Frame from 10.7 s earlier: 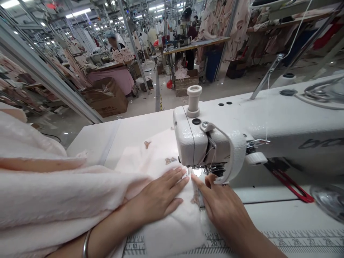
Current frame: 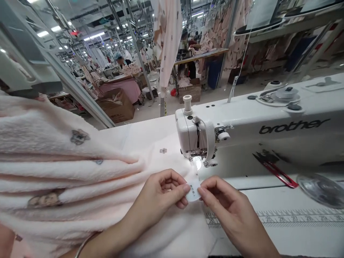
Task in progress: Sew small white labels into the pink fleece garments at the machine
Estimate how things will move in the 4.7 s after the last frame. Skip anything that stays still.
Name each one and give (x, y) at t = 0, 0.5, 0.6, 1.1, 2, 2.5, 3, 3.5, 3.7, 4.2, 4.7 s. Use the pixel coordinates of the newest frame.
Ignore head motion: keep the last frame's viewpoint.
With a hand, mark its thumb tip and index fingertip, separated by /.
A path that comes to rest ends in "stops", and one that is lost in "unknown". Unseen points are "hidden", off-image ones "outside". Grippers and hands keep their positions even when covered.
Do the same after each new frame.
pink fleece garment: (91, 179) (111, 182) (113, 180) (120, 179) (116, 183) (116, 182) (114, 183) (114, 182) (114, 182) (114, 183) (115, 179)
small white label: (193, 190) (187, 180) (191, 176) (195, 184) (196, 183) (198, 182) (195, 175) (196, 172) (195, 172) (195, 171) (192, 169)
left hand: (193, 187)/(187, 191) (191, 169)/(189, 174) (192, 168)/(190, 173) (193, 172)/(190, 177) (185, 190)/(194, 177) (185, 195)/(198, 182) (183, 186)/(192, 175) (182, 187)/(192, 174) (181, 186)/(192, 173) (180, 184)/(191, 171) (180, 180)/(190, 170)
right hand: (202, 188)/(203, 199) (205, 199)/(202, 199) (203, 193)/(204, 200) (203, 189)/(202, 177) (203, 190)/(200, 178) (203, 192)/(200, 177) (200, 178)/(196, 170) (210, 175)/(197, 169) (208, 183)/(195, 171) (209, 180)/(194, 167) (209, 181)/(196, 168)

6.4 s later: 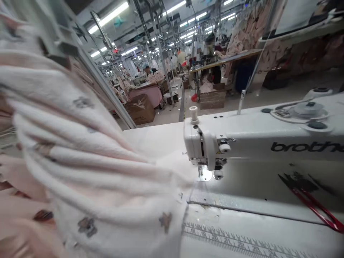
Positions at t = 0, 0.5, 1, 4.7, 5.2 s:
pink fleece garment: hidden (84, 192) (92, 186) (113, 178) (113, 178)

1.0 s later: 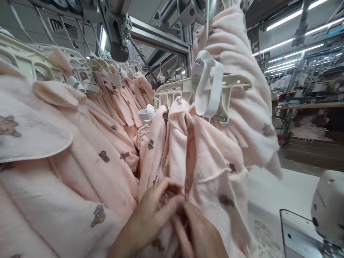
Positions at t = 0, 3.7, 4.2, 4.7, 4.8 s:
pink fleece garment: (196, 176) (207, 178) stops
left hand: (174, 189)/(173, 188) (253, 120)/(253, 116) (246, 66)/(249, 71) outside outside

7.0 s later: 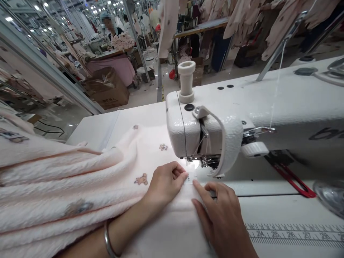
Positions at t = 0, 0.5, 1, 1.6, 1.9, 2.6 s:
pink fleece garment: (97, 186) (93, 189) (93, 187) (96, 184) (95, 182) (99, 177)
small white label: (189, 178) (188, 178) (191, 177) (188, 171) (186, 166) (185, 163)
left hand: (184, 175)/(185, 178) (178, 192)/(183, 180) (186, 210)/(191, 185) (184, 202)/(187, 180) (180, 193)/(186, 174) (180, 187)/(184, 173)
right hand: (199, 201)/(197, 183) (198, 200)/(194, 183) (199, 200)/(196, 183) (196, 192)/(192, 176) (192, 182)/(189, 169) (194, 182)/(191, 169)

